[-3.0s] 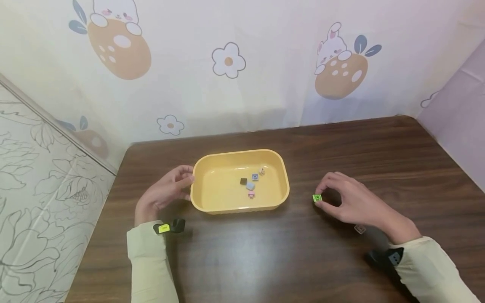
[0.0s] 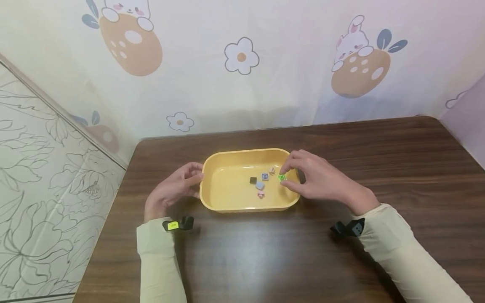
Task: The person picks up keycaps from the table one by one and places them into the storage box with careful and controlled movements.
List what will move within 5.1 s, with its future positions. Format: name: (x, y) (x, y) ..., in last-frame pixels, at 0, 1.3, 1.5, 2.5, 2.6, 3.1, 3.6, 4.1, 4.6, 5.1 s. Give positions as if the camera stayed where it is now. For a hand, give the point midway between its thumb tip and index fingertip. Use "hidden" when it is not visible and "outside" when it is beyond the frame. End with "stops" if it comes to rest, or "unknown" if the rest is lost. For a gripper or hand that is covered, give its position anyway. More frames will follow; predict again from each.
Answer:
right hand: (290, 182) (300, 178) (304, 180) (330, 182) (334, 183) (352, 189) (362, 194) (371, 198) (378, 202) (380, 203)

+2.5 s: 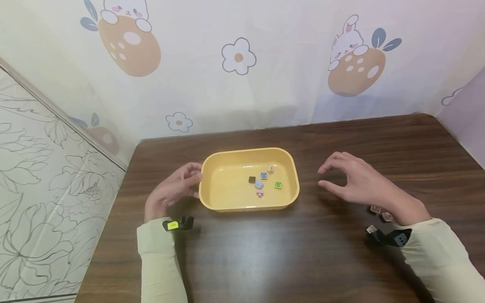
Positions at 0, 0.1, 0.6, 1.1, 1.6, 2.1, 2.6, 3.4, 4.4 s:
beige patterned keycap: hidden hidden hidden hidden (370, 197) (370, 197) (370, 197) (370, 196) (354, 182)
right hand: (328, 180) (332, 181) (350, 187) (360, 191) (368, 195) (376, 199) (378, 200) (377, 198) (362, 186)

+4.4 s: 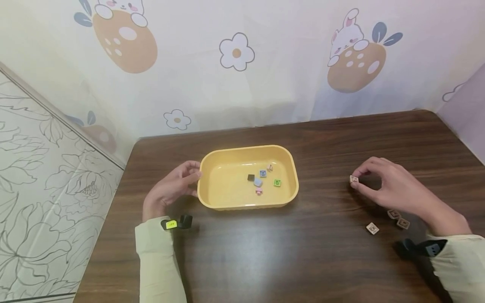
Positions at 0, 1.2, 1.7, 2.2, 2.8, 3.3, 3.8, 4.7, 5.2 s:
beige patterned keycap: (354, 179) (319, 170) (307, 166) (292, 165) (282, 167) (274, 168) (269, 172) (270, 180) (270, 180)
right hand: (362, 183) (327, 174) (314, 170) (300, 169) (290, 170) (281, 172) (277, 176) (283, 175) (299, 175)

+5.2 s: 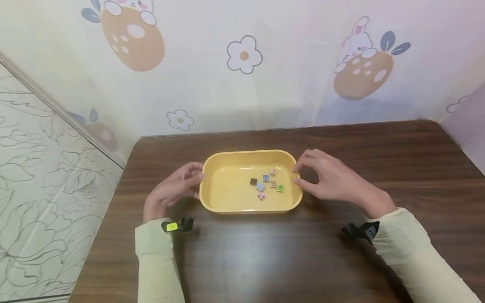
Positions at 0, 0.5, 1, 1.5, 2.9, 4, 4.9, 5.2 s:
beige patterned keycap: hidden hidden (375, 238) (375, 238) hidden (376, 233) (359, 219) (352, 214)
right hand: (303, 180) (319, 182) (332, 188) (343, 197) (381, 232) (384, 239) (366, 224) (359, 219)

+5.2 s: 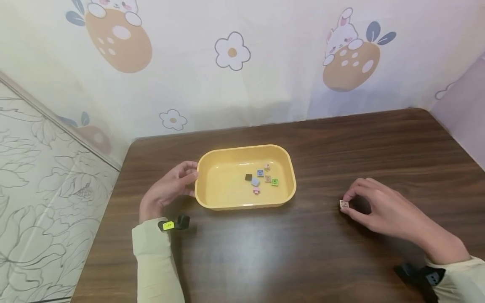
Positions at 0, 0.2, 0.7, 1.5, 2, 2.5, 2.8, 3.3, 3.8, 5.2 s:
beige patterned keycap: (344, 205) (341, 201) (336, 188) (320, 174) (305, 171) (296, 170) (292, 170) (278, 172) (269, 173) (266, 186)
right hand: (352, 209) (348, 206) (344, 194) (329, 180) (314, 178) (304, 176) (299, 174) (286, 176) (276, 178) (284, 176)

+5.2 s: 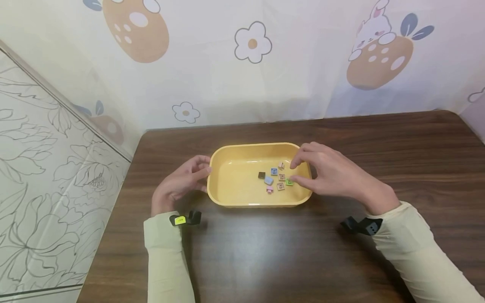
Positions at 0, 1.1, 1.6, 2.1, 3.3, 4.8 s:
right hand: (301, 177) (329, 176) (347, 178) (373, 186) (416, 215) (430, 224)

